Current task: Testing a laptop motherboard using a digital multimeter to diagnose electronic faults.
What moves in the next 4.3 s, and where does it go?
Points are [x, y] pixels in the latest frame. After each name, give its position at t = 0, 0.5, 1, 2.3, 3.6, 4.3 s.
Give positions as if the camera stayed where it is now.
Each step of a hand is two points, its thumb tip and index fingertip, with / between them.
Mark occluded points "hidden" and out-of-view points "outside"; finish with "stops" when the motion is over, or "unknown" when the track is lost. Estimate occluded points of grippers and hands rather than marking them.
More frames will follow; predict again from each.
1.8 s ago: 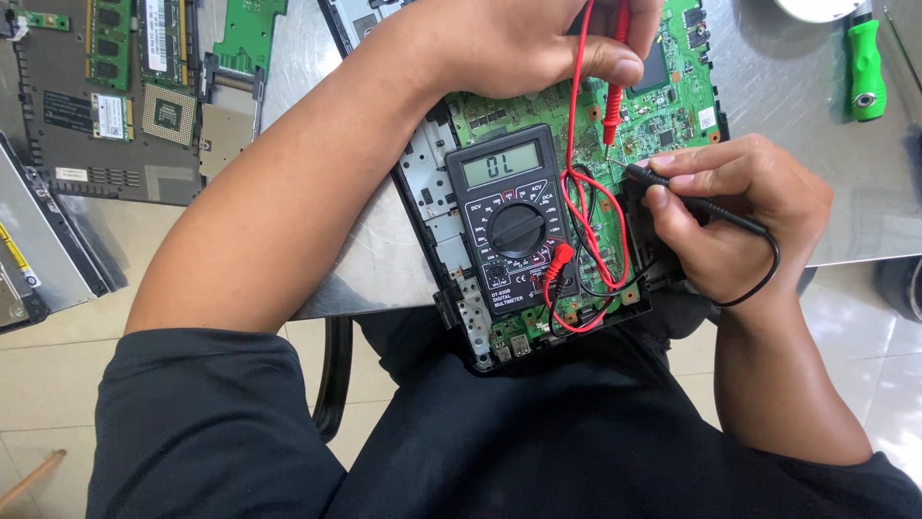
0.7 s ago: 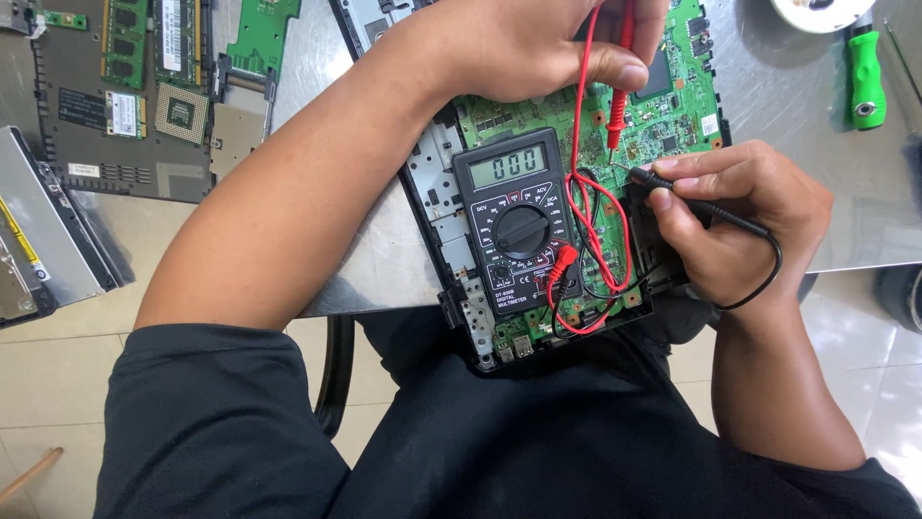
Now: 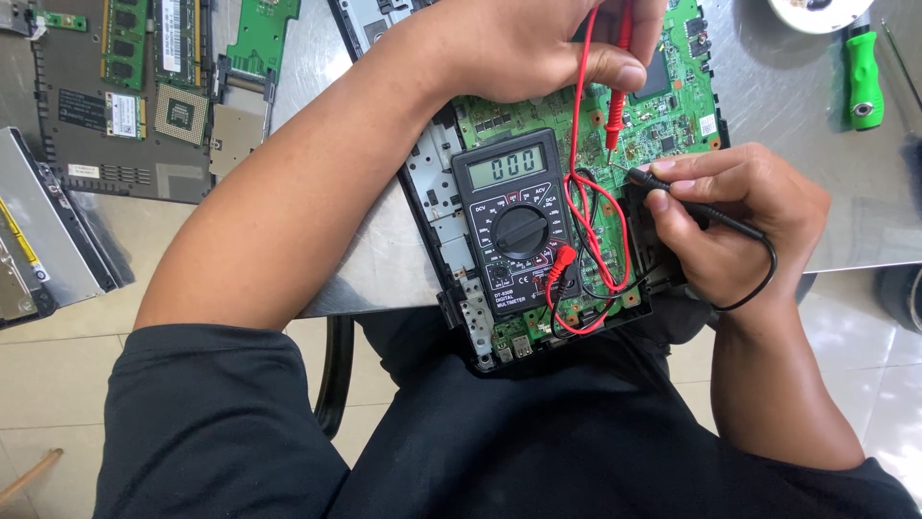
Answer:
left hand: [642, 85]/[636, 67] [643, 88]/[633, 71] [643, 94]/[629, 71] [639, 105]/[618, 77] [644, 105]/[620, 75] [649, 104]/[625, 70]
right hand: [653, 185]/[685, 203] [654, 185]/[688, 203] [654, 185]/[686, 202] [656, 186]/[689, 204] [644, 199]/[673, 212] [648, 197]/[664, 203]

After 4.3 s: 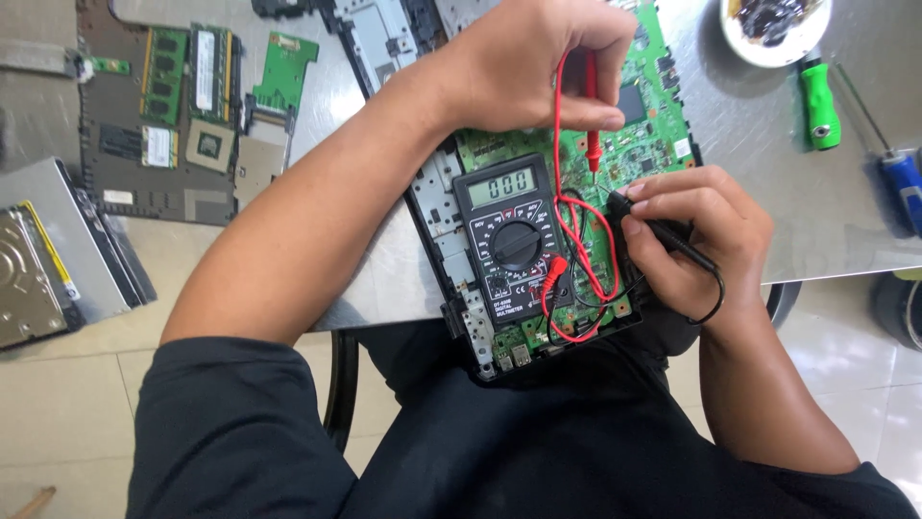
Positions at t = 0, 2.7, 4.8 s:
black digital multimeter: [513, 238] [795, 213] [771, 180]
red test probe: [592, 112] outside hidden
left hand: [624, 129]/[601, 101] [788, 320]/[858, 150] [458, 217]/[427, 165]
right hand: [630, 211]/[643, 215] outside unknown

